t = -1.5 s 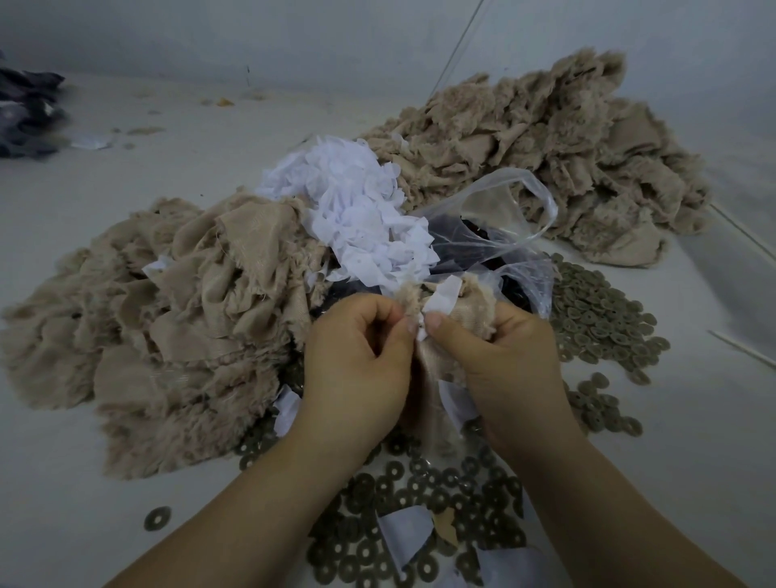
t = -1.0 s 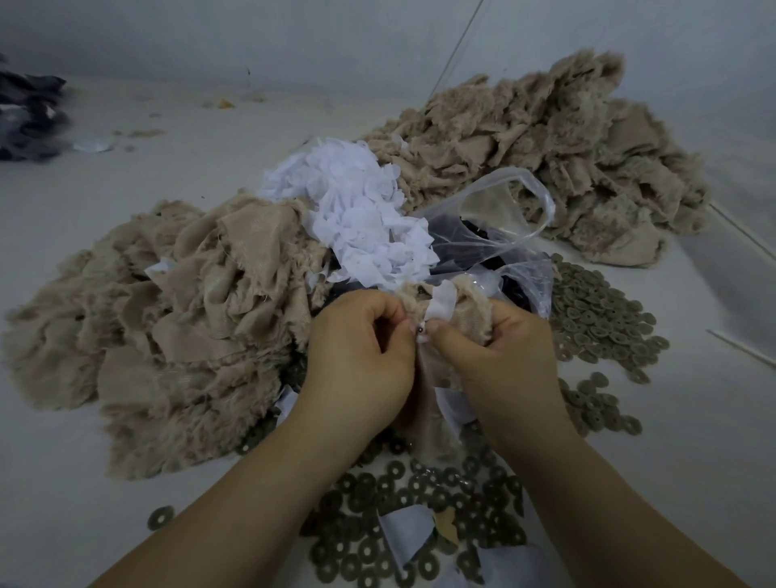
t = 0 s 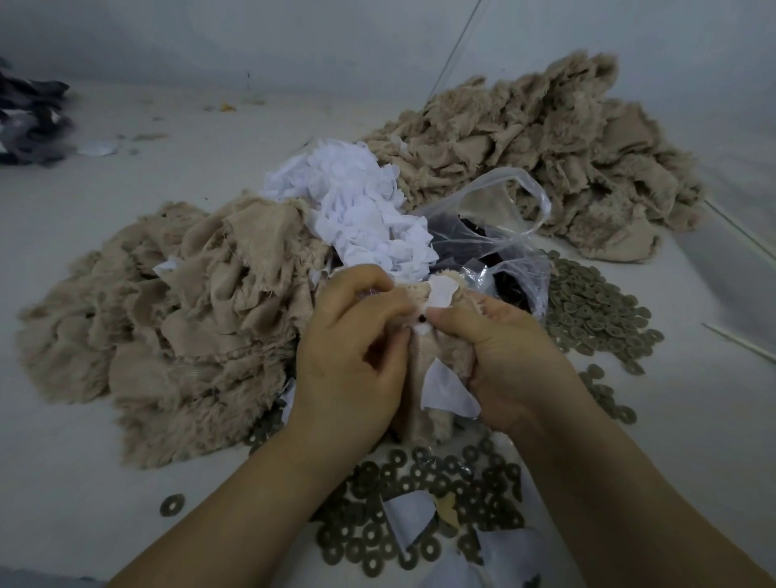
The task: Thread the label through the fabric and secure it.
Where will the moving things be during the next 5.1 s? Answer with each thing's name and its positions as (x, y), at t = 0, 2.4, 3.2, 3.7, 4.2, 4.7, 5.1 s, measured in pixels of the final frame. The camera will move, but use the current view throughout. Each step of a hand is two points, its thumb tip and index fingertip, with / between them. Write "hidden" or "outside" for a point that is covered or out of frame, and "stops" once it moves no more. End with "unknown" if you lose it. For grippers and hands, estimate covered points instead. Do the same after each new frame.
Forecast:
beige plush fabric piece: (434, 358) (417, 380) (433, 400) (422, 390) (414, 383) stops
white fabric label: (440, 292) (426, 314) (445, 330) (429, 332) hidden hidden hidden
olive ring washer: hidden hidden hidden (427, 320) (416, 325) stops
left hand: (392, 320)/(405, 306) (397, 327)/(409, 315) (421, 343)/(439, 338) (430, 331)/(428, 329) (430, 325)/(429, 314) (417, 319)/(420, 311) (411, 318)/(415, 315)
right hand: (426, 312)/(414, 297) (490, 402)/(479, 411) (472, 292)/(471, 280) (438, 319)/(433, 300) (439, 319)/(428, 306) (424, 332)/(426, 299) (426, 326)/(427, 310)

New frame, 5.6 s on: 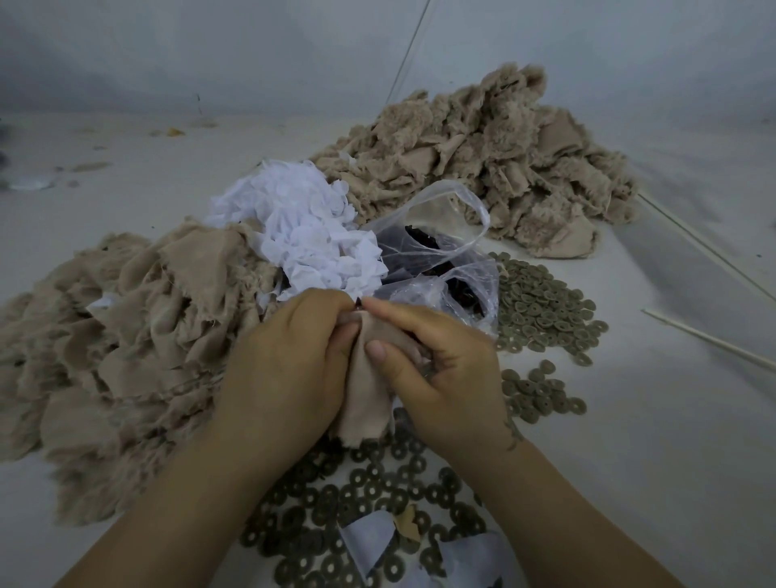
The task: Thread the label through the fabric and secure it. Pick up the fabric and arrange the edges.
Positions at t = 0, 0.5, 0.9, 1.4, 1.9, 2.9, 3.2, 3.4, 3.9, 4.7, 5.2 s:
beige plush fabric piece: (367, 376) (382, 330) (355, 328) (357, 315) (236, 256) (264, 292) stops
white fabric label: hidden (373, 310) (343, 290) (340, 281) (319, 270) (285, 251) (285, 251) (285, 251) (285, 251) (285, 251) hidden
olive ring washer: (354, 314) hidden hidden hidden hidden (276, 248) stops
beige plush fabric piece: (555, 229) (555, 229) (555, 229) (555, 229) (555, 229) (540, 217) (513, 184) (507, 177) (418, 325) (389, 337) (380, 325)
left hand: (347, 316)/(348, 313) (372, 320)/(395, 283) (298, 316)/(343, 278) (298, 310)/(324, 265) (343, 262)/(336, 261) (442, 294)/(427, 286) (438, 296)/(426, 293) (433, 301)/(426, 266) (394, 295)/(399, 265) (323, 326)/(346, 290) (351, 292)/(352, 312)
right hand: (373, 335)/(375, 296) (383, 328)/(370, 291) (405, 318)/(412, 257) (374, 340)/(368, 305) (498, 263)/(490, 243) (518, 248)/(529, 257) (526, 185)/(541, 189) (542, 166)/(539, 198) (471, 244)/(421, 261) (441, 258)/(396, 274) (385, 291)/(361, 284)

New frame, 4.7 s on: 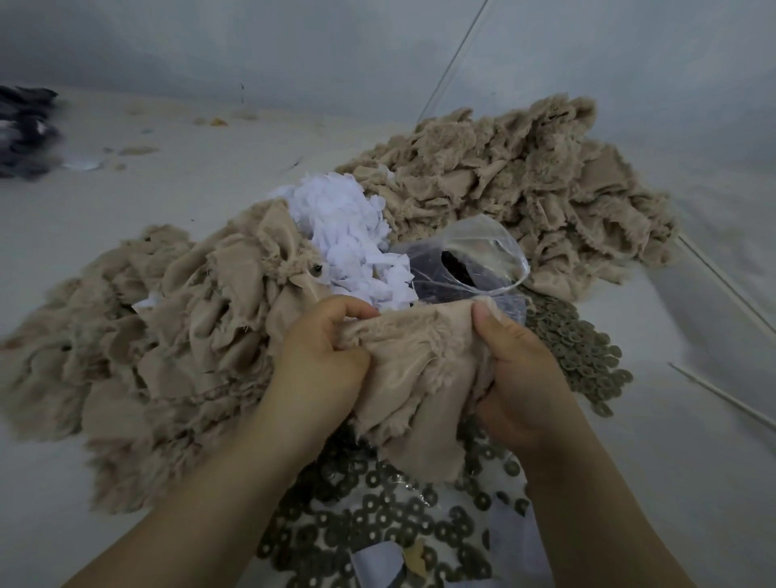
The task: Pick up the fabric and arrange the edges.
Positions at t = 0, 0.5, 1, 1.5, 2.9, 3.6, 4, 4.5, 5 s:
beige plush fabric piece: (418, 376) (412, 365) (399, 378) (395, 388) (411, 389) (401, 392) stops
left hand: (353, 352)/(381, 322) (385, 325)/(383, 344) (392, 325)/(400, 340) (385, 321)/(390, 347) (381, 325)/(380, 359) (406, 334)/(385, 364) (396, 345)/(396, 374) (378, 332)/(374, 372) (379, 327)/(378, 365)
right hand: (475, 300)/(429, 309) (419, 330)/(395, 317) (416, 330)/(388, 322) (407, 347)/(375, 334) (409, 345)/(379, 343) (405, 351)/(385, 340) (422, 333)/(397, 335) (429, 342)/(397, 333) (420, 352)/(389, 336)

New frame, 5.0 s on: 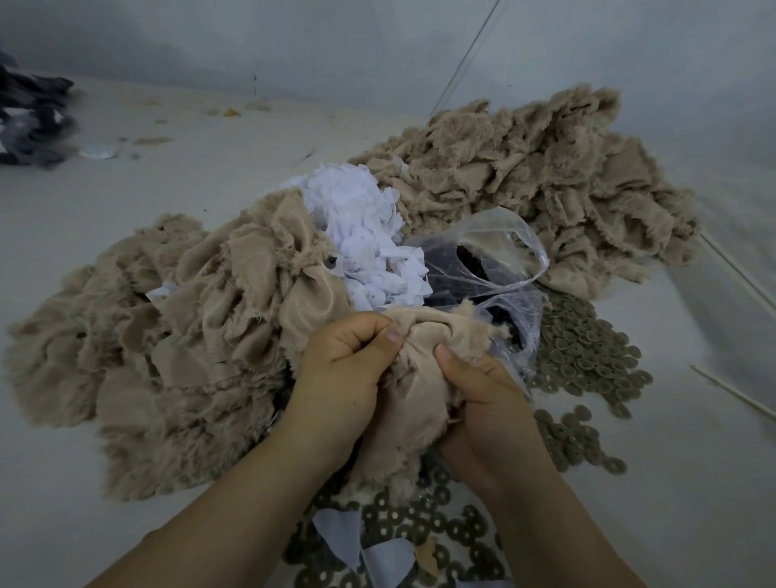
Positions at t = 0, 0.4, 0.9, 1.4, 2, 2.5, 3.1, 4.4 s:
beige plush fabric piece: (412, 390) (416, 391) (410, 388) (417, 391) (421, 396) (427, 393) (434, 390) (436, 392)
left hand: (394, 321)/(392, 360) (406, 324)/(428, 336) (390, 309)/(392, 348) (407, 333)/(406, 358) (423, 349)/(414, 362) (413, 354)/(412, 362) (416, 348)/(417, 351) (423, 351)/(418, 358)
right hand: (435, 347)/(403, 330) (433, 337)/(410, 331) (420, 336)/(401, 332) (433, 337)/(403, 333) (423, 348)/(399, 335) (459, 317)/(438, 354) (513, 333)/(507, 322) (430, 377)/(431, 340)

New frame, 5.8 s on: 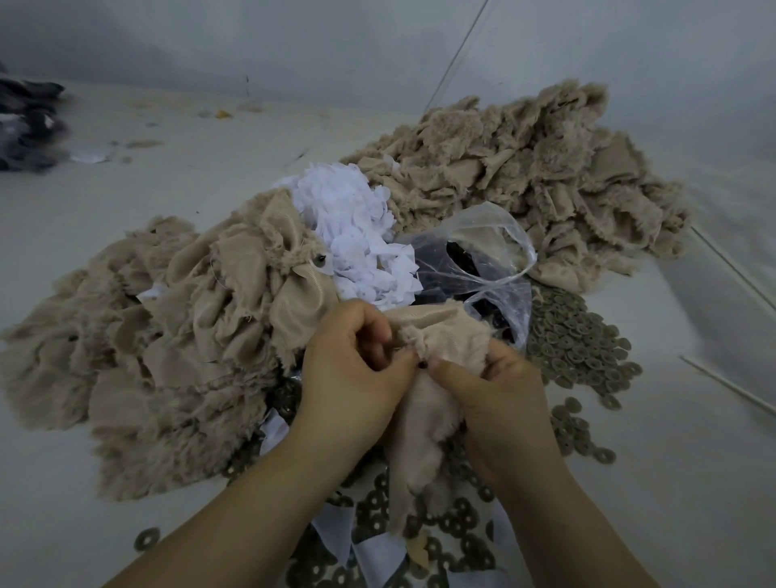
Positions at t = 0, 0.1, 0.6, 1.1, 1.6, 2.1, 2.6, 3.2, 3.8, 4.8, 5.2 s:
beige plush fabric piece: (427, 398) (433, 398) (438, 400) (431, 398) (436, 398) (435, 398) (435, 400) (420, 413) (422, 406) (426, 411) (433, 412)
small black plastic stud: (422, 364) (424, 363) (435, 360) (438, 358) (437, 358) (438, 362) (437, 361) hidden hidden hidden hidden
left hand: (405, 351)/(392, 345) (408, 347)/(424, 333) (416, 367)/(427, 341) (421, 368)/(445, 357) (421, 365)/(439, 367) (424, 365)/(439, 368) (422, 365)/(438, 366) (419, 364)/(422, 357) (416, 350)/(421, 336) (435, 364)/(425, 346) (444, 361)/(419, 355)
right hand: (428, 362)/(430, 338) (427, 361)/(433, 333) (435, 356)/(451, 319) (434, 363)/(470, 319) (545, 335)/(542, 326) (558, 331)/(552, 340) (473, 327)/(479, 329) (433, 339)/(445, 366) (437, 334)/(421, 345) (428, 360)/(415, 341) (434, 359)/(421, 343)

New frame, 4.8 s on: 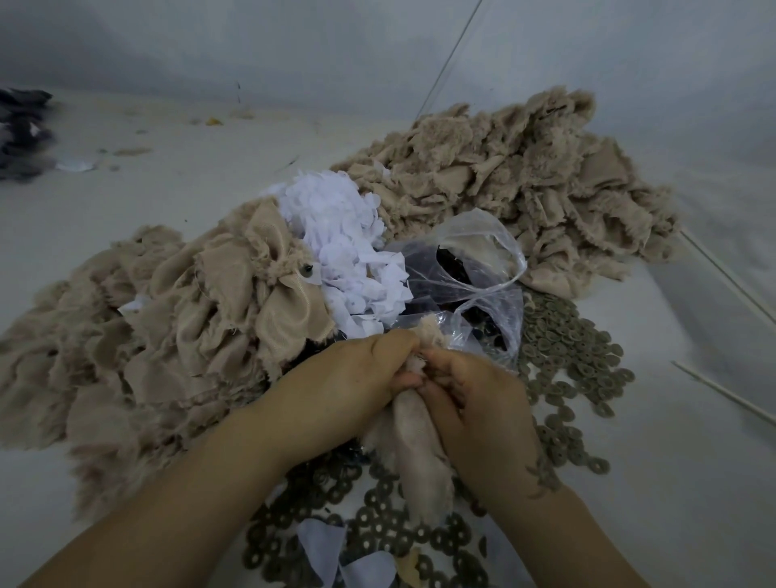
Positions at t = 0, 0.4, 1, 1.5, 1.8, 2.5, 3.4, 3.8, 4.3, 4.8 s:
beige plush fabric piece: (416, 424) (422, 425) (422, 422) (429, 425) (429, 425) (423, 419) (422, 396) (421, 400) (425, 403) (430, 403)
small black plastic stud: hidden hidden hidden hidden hidden (423, 356) (422, 390) (404, 404) (405, 395) (410, 395)
olive ring washer: hidden hidden hidden hidden hidden (422, 357) (421, 390) (403, 404) (405, 395) (411, 396)
left hand: (424, 376)/(415, 357) (433, 372)/(409, 366) (435, 366)/(412, 359) (429, 379)/(421, 353) (421, 371)/(409, 357) (395, 374)/(407, 349) (391, 322)/(394, 363) (403, 330)/(400, 363) (398, 323)/(406, 352) (403, 347)/(412, 377)
right hand: (418, 372)/(405, 352) (423, 370)/(410, 354) (428, 364)/(422, 352) (435, 369)/(433, 363) (434, 367)/(427, 359) (440, 339)/(432, 371) (448, 343)/(414, 362) (438, 348)/(412, 355) (428, 358)/(396, 339) (434, 353)/(396, 355)

